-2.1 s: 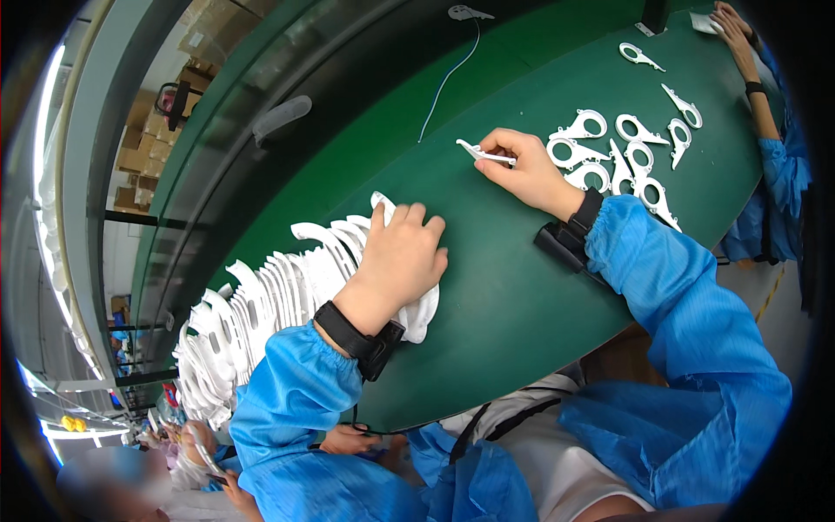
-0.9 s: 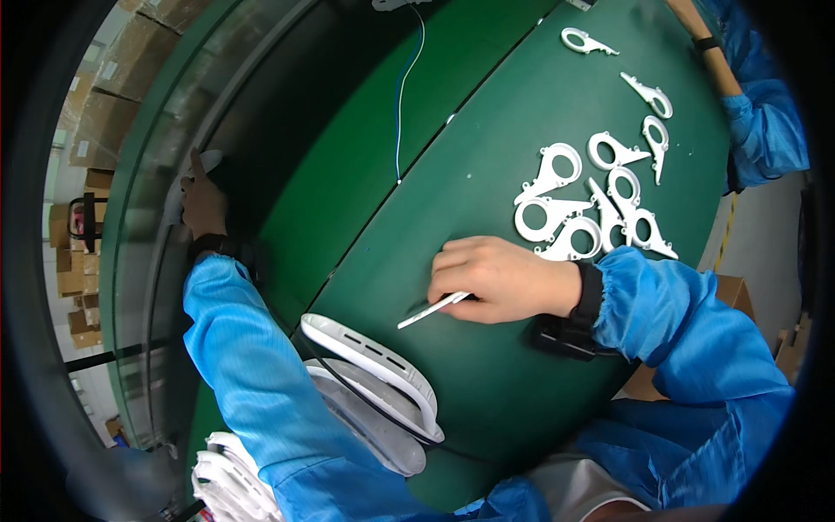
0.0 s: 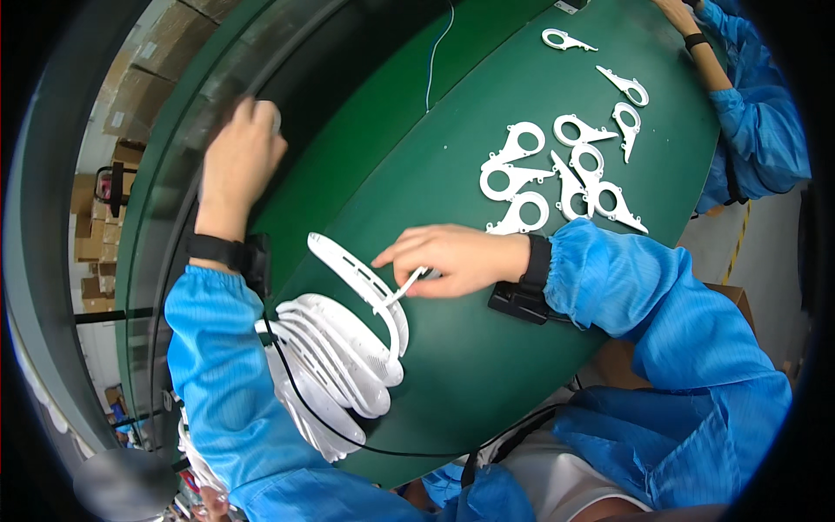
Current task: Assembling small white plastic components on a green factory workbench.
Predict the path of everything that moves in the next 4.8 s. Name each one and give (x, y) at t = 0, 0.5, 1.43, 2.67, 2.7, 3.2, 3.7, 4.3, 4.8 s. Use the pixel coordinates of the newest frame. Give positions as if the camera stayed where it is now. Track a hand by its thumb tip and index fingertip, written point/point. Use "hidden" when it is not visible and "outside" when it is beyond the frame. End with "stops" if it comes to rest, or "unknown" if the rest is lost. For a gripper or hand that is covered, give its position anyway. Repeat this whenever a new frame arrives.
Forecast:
white ring bracket with pointed tail: (404, 287) (435, 257) (437, 222) (425, 256) (420, 247) (472, 254) (470, 298) (478, 299) (478, 304)
curved white shell with grille: (270, 124) (360, 255) (434, 294) (434, 311) (435, 311) (450, 312) (454, 316) stops
left hand: (269, 137)/(263, 119) (391, 227)/(365, 202) (457, 332)/(430, 307) (437, 304)/(427, 309) (437, 306)/(426, 310) (468, 331)/(440, 320) (466, 334)/(453, 342) (483, 341)/(470, 348) (469, 331)/(449, 322)
right hand: (411, 293)/(410, 286) (448, 269)/(445, 258) (432, 233)/(416, 222) (410, 255)/(409, 256) (404, 251)/(403, 255) (481, 280)/(466, 274) (487, 294)/(470, 288) (494, 298)/(481, 291) (491, 299)/(464, 270)

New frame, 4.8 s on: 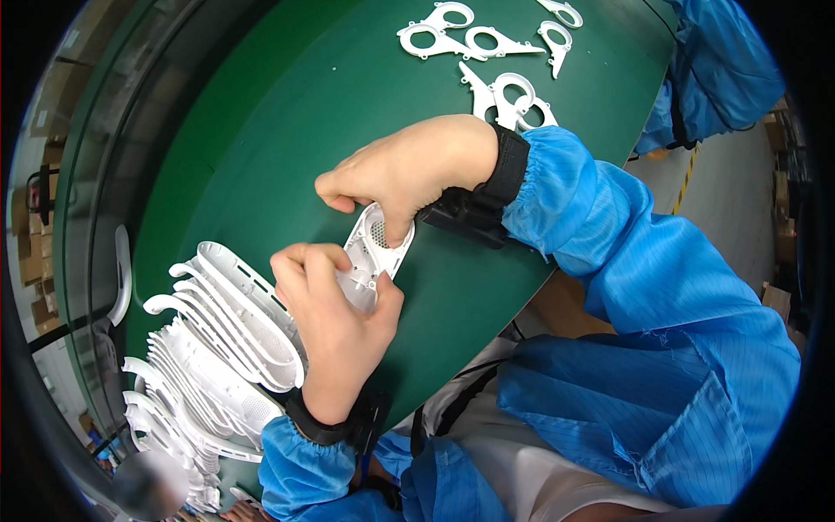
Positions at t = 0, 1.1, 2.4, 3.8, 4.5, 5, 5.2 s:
curved white shell with grille: (364, 268) (357, 298) outside stops
curved white shell with grille: (123, 275) (123, 275) (123, 275) (331, 215) (345, 173) (351, 166) (347, 179)
white ring bracket with pointed tail: hidden hidden (427, 177) (370, 157) (370, 172) (371, 178) (364, 184)
left hand: (372, 279)/(342, 269) (377, 270)/(369, 249) (172, 113)/(152, 118) (297, 212)/(299, 192) (354, 195)/(336, 190) (360, 195)/(334, 174) (351, 208)/(329, 182)
right hand: (397, 239)/(361, 207) (359, 264)/(365, 233) (454, 180)/(419, 144) (382, 155)/(381, 145) (381, 186)/(380, 168) (385, 195)/(362, 158) (379, 195)/(363, 167)

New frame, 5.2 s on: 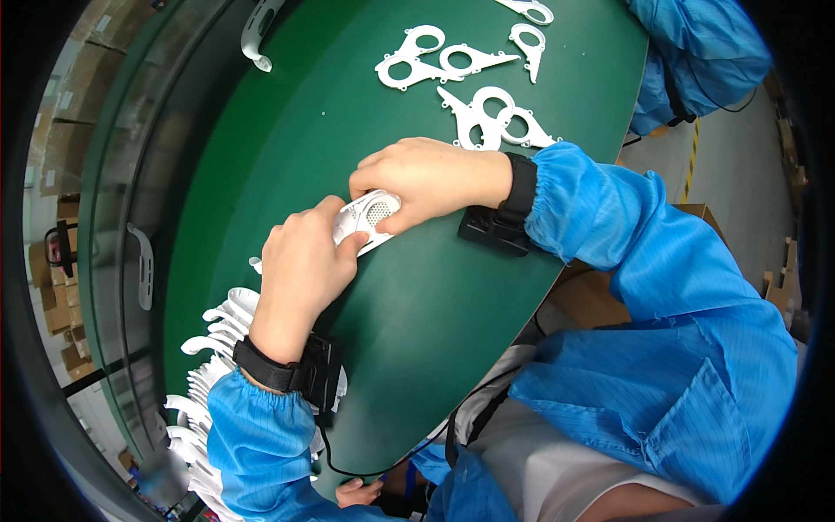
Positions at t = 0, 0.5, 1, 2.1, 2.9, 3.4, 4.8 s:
curved white shell with grille: (339, 228) (328, 215) (203, 143) outside stops
curved white shell with grille: (144, 265) (144, 265) (144, 265) (151, 189) (145, 256) (298, 322) (323, 353)
curved white shell with grille: hidden (120, 369) (120, 369) (120, 369) (120, 369) (120, 369) (140, 263)
left hand: (361, 240)/(337, 218) (335, 249)/(312, 194) (230, 141)/(199, 144) (172, 198)/(163, 207) (125, 229)/(176, 200) (299, 289)/(283, 311) (169, 267)/(152, 257)
right hand: (384, 224)/(367, 199) (364, 178)/(369, 171) (372, 142)/(375, 132) (374, 150)/(381, 146) (377, 159)/(380, 152) (382, 156)/(385, 150) (438, 119)/(433, 100)

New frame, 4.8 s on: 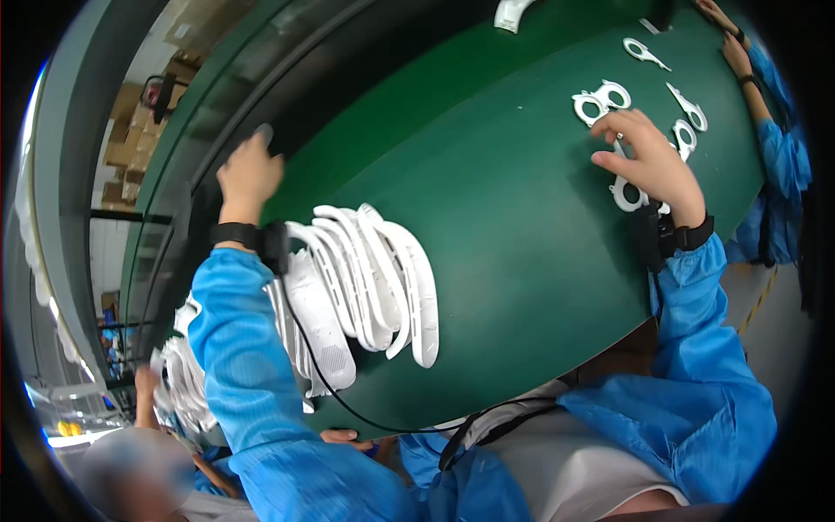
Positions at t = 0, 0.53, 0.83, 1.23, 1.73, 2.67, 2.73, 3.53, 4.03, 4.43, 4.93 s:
curved white shell with grille: (262, 141) (262, 158) (385, 149) (461, 202) (520, 210) (539, 205) (541, 205) (534, 208) (523, 208) (520, 213) (512, 213)
white ring bracket with pointed tail: (624, 180) (618, 175) (596, 149) (574, 187) (596, 188) (549, 202) (550, 200) (537, 208) (536, 211) stops
left hand: (288, 160)/(275, 144) (258, 177)/(249, 166) (334, 185)/(344, 177) (421, 238)/(429, 199) (473, 233)/(479, 196) (467, 135)/(497, 190) (473, 140)/(498, 192) (508, 228)/(497, 217) (507, 236)/(496, 231) (513, 238)/(509, 224) (513, 226)/(506, 203)
right hand: (600, 161)/(601, 144) (603, 169)/(601, 137) (585, 151)/(574, 127) (581, 182)/(575, 147) (596, 172)/(598, 163) (540, 209)/(536, 199) (539, 205)/(537, 196) (536, 207)/(530, 198) (540, 228)/(528, 203) (539, 228)/(526, 196) (533, 222)/(526, 201)

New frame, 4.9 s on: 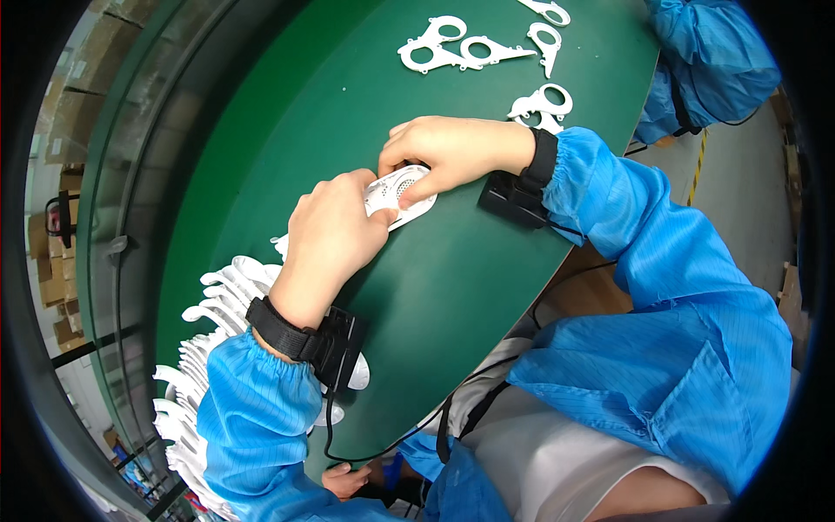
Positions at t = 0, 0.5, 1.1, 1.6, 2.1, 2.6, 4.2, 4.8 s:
curved white shell with grille: (365, 206) (356, 157) (206, 99) outside stops
curved white shell with grille: (117, 245) (117, 245) (117, 245) (117, 245) (130, 241) (124, 233) (383, 187) (394, 168)
white ring bracket with pointed tail: (431, 57) (431, 57) (431, 57) (431, 57) (431, 57) (431, 57) (413, 70) (395, 145)
left hand: (384, 213)/(370, 192) (354, 194)/(346, 125) (225, 101)/(201, 94) (142, 215)/(124, 224) (156, 229)/(145, 233) (130, 254)/(128, 266) (375, 240)/(338, 192) (382, 169)/(366, 149)
right hand: (406, 200)/(390, 181) (397, 130)/(391, 120) (419, 112)/(406, 89) (444, 133)/(432, 112) (461, 145)/(449, 121) (440, 138)/(425, 123) (401, 69)/(401, 66) (409, 154)/(407, 163)

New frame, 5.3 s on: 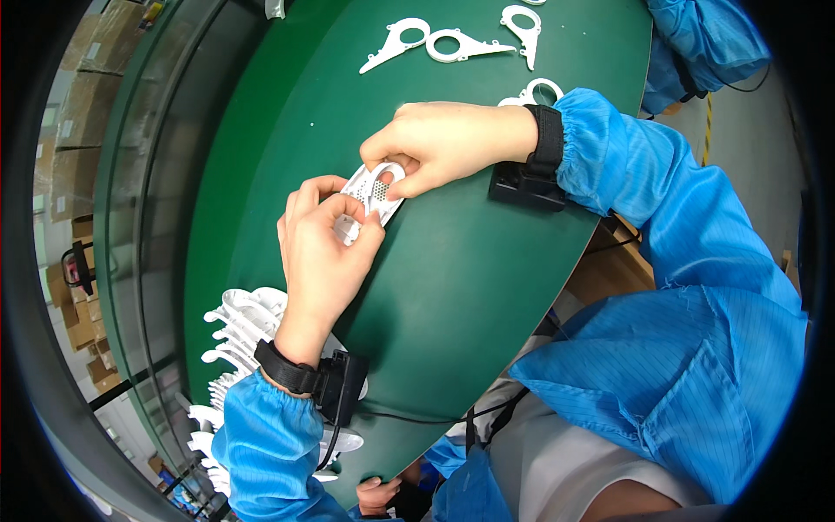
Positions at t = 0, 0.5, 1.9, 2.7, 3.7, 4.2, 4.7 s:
curved white shell with grille: (352, 219) (348, 220) (240, 122) (276, 44) stops
curved white shell with grille: hidden hidden outside (247, 446) (254, 440) stops
curved white shell with grille: hidden hidden (189, 521) (189, 521) (191, 318) (173, 329) (420, 339)
left hand: (370, 219)/(356, 220) (372, 218)/(333, 197) (218, 517)/(207, 493) (341, 441)/(314, 438) (204, 336)/(184, 326) (163, 345)/(158, 337) (402, 278)/(391, 273)
right hand: (396, 195)/(394, 171) (396, 199)/(367, 171) (222, 191)/(216, 156) (231, 315)/(206, 320) (307, 233)/(304, 232) (378, 153)/(365, 135) (491, 57)/(490, 43)

